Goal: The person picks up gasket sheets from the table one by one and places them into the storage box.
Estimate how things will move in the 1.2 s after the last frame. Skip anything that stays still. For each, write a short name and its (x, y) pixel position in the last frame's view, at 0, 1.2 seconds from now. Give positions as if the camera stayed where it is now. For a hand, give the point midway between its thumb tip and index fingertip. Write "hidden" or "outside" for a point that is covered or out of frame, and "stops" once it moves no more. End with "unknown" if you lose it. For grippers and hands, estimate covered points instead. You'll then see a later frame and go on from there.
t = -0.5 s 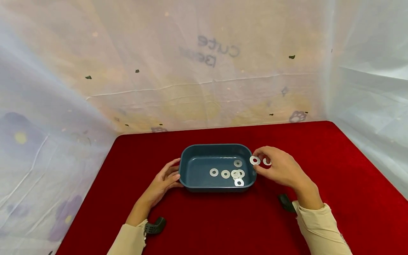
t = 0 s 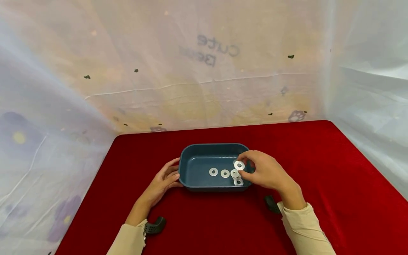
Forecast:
silver metal ring gasket: (239, 165) (236, 184)

